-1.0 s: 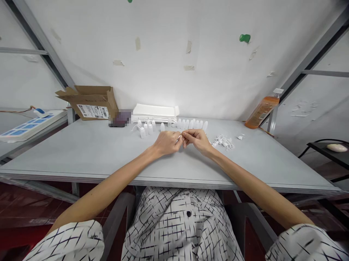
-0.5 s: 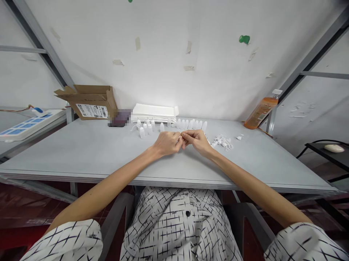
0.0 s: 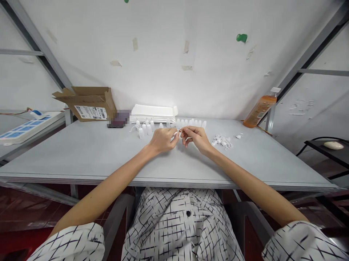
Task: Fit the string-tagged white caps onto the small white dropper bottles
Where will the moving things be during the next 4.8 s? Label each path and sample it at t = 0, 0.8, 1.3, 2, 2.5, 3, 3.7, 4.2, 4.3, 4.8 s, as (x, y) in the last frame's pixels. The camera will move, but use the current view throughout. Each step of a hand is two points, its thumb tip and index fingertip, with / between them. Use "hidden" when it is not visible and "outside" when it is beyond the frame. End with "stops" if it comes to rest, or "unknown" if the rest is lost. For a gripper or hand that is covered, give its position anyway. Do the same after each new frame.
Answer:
small white dropper bottle: (178, 135) (142, 103) (108, 121) (126, 130) (127, 129) (127, 130) stops
left hand: (176, 134)/(175, 138) (146, 104)/(148, 104) (115, 122)/(108, 121) (134, 131)/(124, 133) (135, 129)/(126, 133) (147, 115)/(143, 115) (165, 125)/(161, 125) (161, 126)/(162, 126) (161, 127)/(164, 126) (163, 130)/(167, 129)
right hand: (182, 128)/(181, 135) (186, 128)/(184, 132) (185, 132)/(182, 136) (185, 135)/(182, 139) (185, 136)/(182, 139) (190, 131)/(186, 134) (213, 126)/(211, 128) (218, 130)/(215, 131) (220, 131)/(218, 132) (219, 135)/(218, 137)

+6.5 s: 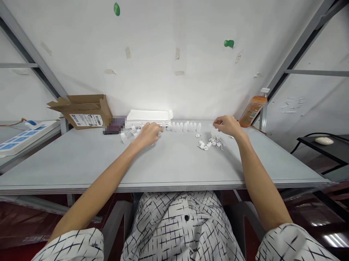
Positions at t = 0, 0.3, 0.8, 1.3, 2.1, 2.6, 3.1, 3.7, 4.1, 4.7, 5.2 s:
small white dropper bottle: hidden hidden hidden hidden (162, 130) (167, 136) (173, 140) stops
white string tag: (215, 130) (215, 131) (214, 131) (213, 131) (212, 121) (210, 119) (197, 125) (186, 136) (187, 135) (187, 133) (186, 136)
small white capped dropper bottle: hidden (150, 139) hidden hidden (145, 151) stops
left hand: (154, 134)/(161, 135) (145, 134)/(153, 136) (155, 134)/(155, 138) (154, 137)/(160, 137) (165, 130)/(167, 127) (173, 137)/(170, 139) (178, 143)/(170, 146) (179, 145)/(171, 146) (152, 133)/(157, 133) (146, 139)/(154, 138) (177, 144)/(174, 143)
right hand: (216, 125)/(213, 127) (216, 126)/(214, 128) (216, 127)/(213, 129) (215, 126)/(213, 129) (216, 121)/(213, 122) (210, 116)/(211, 117) (197, 125)/(198, 125) (184, 138)/(188, 136) (185, 135)/(190, 136) (187, 132)/(190, 134) (184, 136)/(188, 136)

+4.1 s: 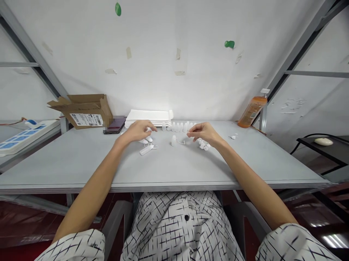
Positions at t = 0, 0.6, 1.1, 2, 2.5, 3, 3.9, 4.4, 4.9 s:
white string tag: (187, 136) (188, 133) (186, 136) (181, 139) stops
left hand: (152, 133)/(157, 133) (146, 139)/(154, 138) (177, 144)/(174, 143) (183, 145)/(180, 146) (183, 145)/(180, 146) (183, 145)/(181, 146) (180, 144)/(184, 137) (181, 142)/(183, 141) (180, 139)/(180, 146)
right hand: (186, 135)/(190, 136) (187, 132)/(190, 134) (184, 136)/(188, 136) (182, 138)/(180, 140) (181, 140)/(181, 141) stops

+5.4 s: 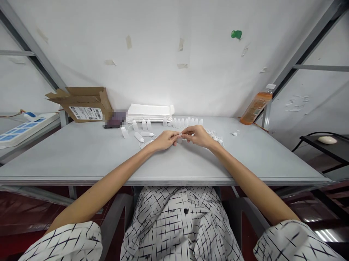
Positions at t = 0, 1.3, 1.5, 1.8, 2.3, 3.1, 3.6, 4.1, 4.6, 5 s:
small white cap: hidden (199, 133) (198, 132) (187, 130) (180, 131) stops
left hand: (181, 135)/(179, 143) (179, 134)/(175, 140) (180, 134)/(176, 140) (181, 135)/(179, 140) (182, 135)/(180, 141) (181, 136)/(182, 134) (177, 133)/(179, 135) (181, 140)/(182, 139) (181, 142)/(182, 140) (183, 142)/(180, 141)
right hand: (180, 136)/(180, 139) (202, 139)/(202, 141) (200, 136)/(200, 138) (188, 132)/(187, 133) (184, 133)/(179, 134) (184, 134)/(181, 133) (184, 135)/(180, 134) (183, 134)/(181, 135) (179, 133)/(187, 138) (176, 133)/(186, 138)

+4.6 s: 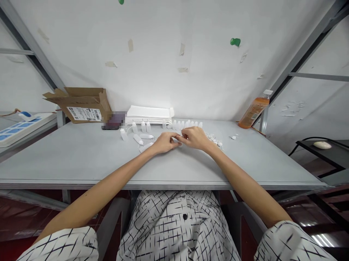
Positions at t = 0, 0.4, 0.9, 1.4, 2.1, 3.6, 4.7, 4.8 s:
left hand: (181, 144)/(181, 143) (182, 145)/(179, 144) (184, 137)/(181, 143) (183, 141)/(178, 147) (183, 137)/(177, 143) (179, 141)/(176, 142) (180, 141)/(172, 146) (179, 142)/(171, 146)
right hand: (179, 136)/(186, 141) (176, 136)/(185, 141) (180, 135)/(181, 135) (180, 135)/(184, 141) (182, 130)/(186, 137) (178, 136)/(186, 144) stops

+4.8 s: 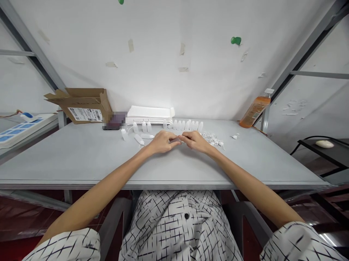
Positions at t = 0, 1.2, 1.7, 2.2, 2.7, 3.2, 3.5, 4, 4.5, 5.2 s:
small white dropper bottle: (177, 139) (177, 135) stops
left hand: (180, 142)/(172, 146) (180, 137)/(179, 140) (181, 138)/(177, 142) (182, 136)/(180, 138) (181, 134)/(179, 137) stops
right hand: (178, 136)/(187, 144) (179, 132)/(182, 139) (180, 132)/(185, 141) (190, 125)/(188, 126) (187, 129)/(186, 129) (186, 127)/(186, 129) (186, 127)/(185, 130) (185, 128)/(185, 130) (185, 129)/(184, 131) (182, 133)/(180, 133)

